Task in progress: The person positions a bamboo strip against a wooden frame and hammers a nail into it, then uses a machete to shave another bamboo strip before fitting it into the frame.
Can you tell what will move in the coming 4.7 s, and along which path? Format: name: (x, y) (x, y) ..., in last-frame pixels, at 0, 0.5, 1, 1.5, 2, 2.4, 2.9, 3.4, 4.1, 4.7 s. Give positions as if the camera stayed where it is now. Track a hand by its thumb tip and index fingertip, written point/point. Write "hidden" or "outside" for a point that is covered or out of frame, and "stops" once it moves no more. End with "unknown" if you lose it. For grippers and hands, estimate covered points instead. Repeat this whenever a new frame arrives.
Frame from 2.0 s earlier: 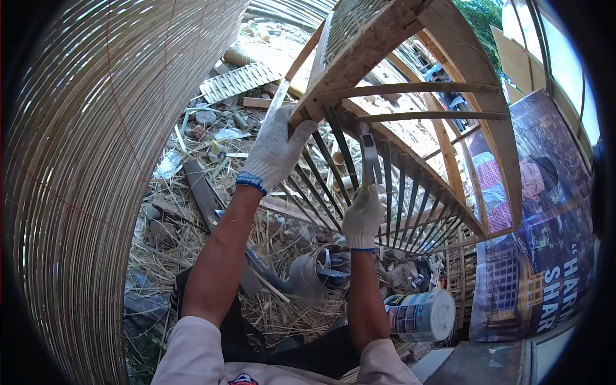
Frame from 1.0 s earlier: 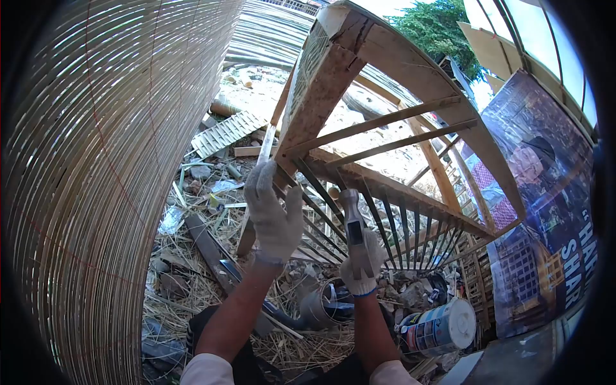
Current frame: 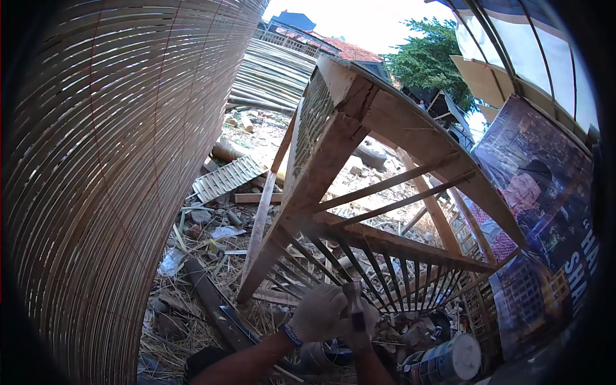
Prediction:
claw hammer with yellow and black handle: (357, 316) (356, 275) (365, 327) (342, 272) (360, 328) (395, 268) (449, 245) (477, 302) (492, 304) (458, 236)
left hand: (354, 311)/(350, 293) (320, 277)/(315, 268) (277, 245)/(263, 236) (269, 241)/(265, 234) (264, 239)/(265, 232) stops
right hand: (331, 307)/(343, 304) (349, 286)/(358, 290) (351, 292)/(357, 294) (353, 283)/(357, 284) (354, 286)/(360, 291) (376, 277)/(379, 284) (435, 267)/(414, 274) (461, 287)/(431, 279) (475, 298)/(445, 287) (446, 259)/(424, 266)

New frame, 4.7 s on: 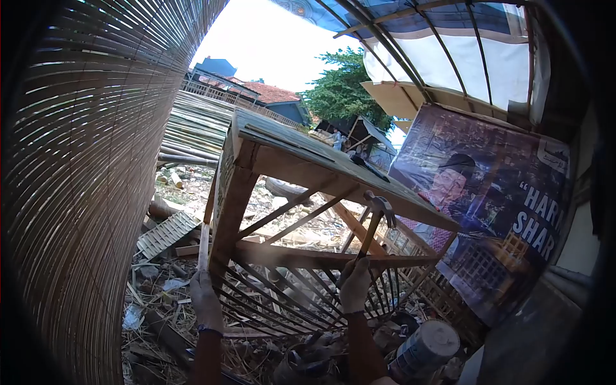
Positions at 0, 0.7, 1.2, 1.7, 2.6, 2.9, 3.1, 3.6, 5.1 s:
claw hammer with yellow and black handle: (369, 239) (347, 251) (335, 293) (381, 300) (388, 311) (360, 310) (321, 336) outside outside
left hand: (202, 273)/(206, 272) (201, 273)/(205, 270) (225, 274)/(208, 266) (302, 250)/(302, 228) (308, 214)/(282, 201) (215, 222)/(209, 214) (201, 216)/(199, 210) (269, 256)/(274, 250) (281, 245)/(275, 244)
right hand: (362, 259)/(347, 271) (340, 274)/(330, 286) (335, 312)/(323, 322) (381, 307)/(371, 320) (395, 310)/(392, 319) (371, 320)/(370, 331) (338, 343)/(339, 355) outside outside

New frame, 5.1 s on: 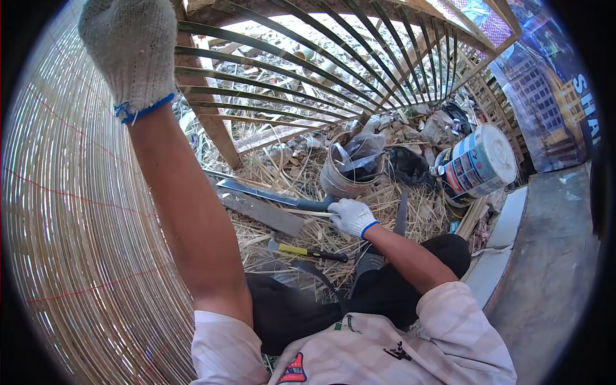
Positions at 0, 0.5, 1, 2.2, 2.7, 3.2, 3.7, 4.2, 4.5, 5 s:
thin bamboo strip: (313, 213) (312, 190) (317, 42) outside outside outside outside stops
right hand: (332, 223)/(334, 217) (331, 188)/(332, 187) (383, 62)/(368, 75) (322, 13)/(300, 13) outside outside outside outside outside outside

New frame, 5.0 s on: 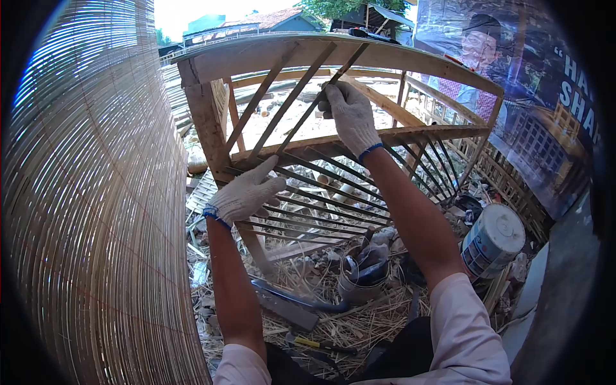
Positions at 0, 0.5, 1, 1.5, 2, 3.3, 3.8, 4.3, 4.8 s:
thin bamboo strip: (321, 96) (318, 96) (318, 97) (319, 95) (323, 91) (333, 170) (295, 203) (272, 270) (284, 294)
left hand: (286, 181)/(270, 160) (288, 178)/(269, 161) (289, 178)/(269, 161) (240, 154)/(242, 149) (287, 146)/(280, 134) (328, 146)/(332, 147) (308, 169)/(302, 176) (277, 262)/(269, 248) (285, 285)/(285, 275)
right hand: (331, 85)/(321, 93) (325, 87)/(318, 93) (327, 85)/(319, 94) (325, 85)/(320, 95) (329, 84)/(323, 87) (341, 162)/(314, 157) (299, 284)/(293, 277) (313, 309)/(310, 299) (310, 301)/(312, 296)

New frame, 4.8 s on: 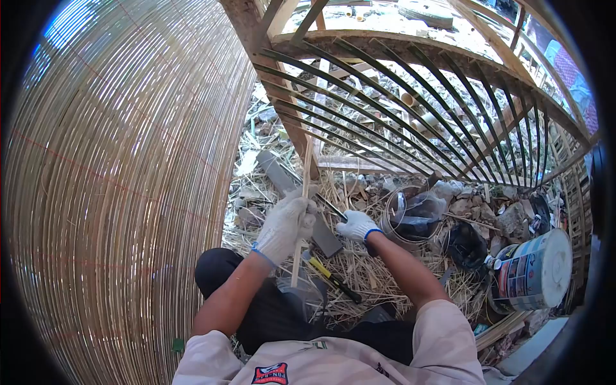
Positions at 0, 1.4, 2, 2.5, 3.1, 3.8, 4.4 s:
machete with dark curved handle: (332, 209) (253, 230) (253, 183) (225, 226) (217, 194) (215, 225) (220, 226)
thin bamboo strip: (302, 212) (279, 252) (243, 265) (255, 248) (240, 260) (244, 243) (240, 252)
left hand: (306, 201)/(313, 190) (283, 235)/(285, 234) (247, 245)/(252, 246) (258, 230)/(261, 229) (248, 240)/(251, 241) (247, 229)/(250, 232) (243, 232)/(248, 232)
right hand: (341, 226)/(346, 221) (283, 223)/(286, 218) (274, 199)/(283, 200) (256, 221)/(258, 213) (254, 191)/(258, 188) (250, 225)/(254, 219) (250, 209)/(250, 205)

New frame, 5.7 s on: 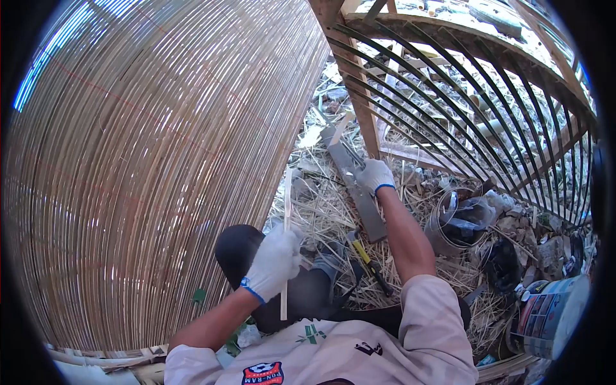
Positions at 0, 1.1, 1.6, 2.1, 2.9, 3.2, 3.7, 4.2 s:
machete with dark curved handle: (354, 157) (337, 123) (308, 127) (285, 193) (310, 164) (320, 150) (370, 199) (379, 227)
thin bamboo strip: (286, 243) (293, 200) (303, 184) (301, 186) (311, 209) (327, 229) (353, 180) (444, 88)
left hand: (296, 230)/(303, 234) (308, 189)/(304, 169) (313, 214)/(319, 217) (307, 202)/(307, 212) (316, 232)/(315, 236) (319, 261)/(318, 267) (334, 227)/(337, 228) (397, 144)/(391, 130)
right hand: (354, 168)/(361, 169) (320, 152)/(327, 172) (320, 162)/(329, 167) (320, 195)/(325, 191) (340, 172)/(340, 172) (348, 172)/(351, 171) (374, 214)/(386, 215) (432, 120)/(428, 128)

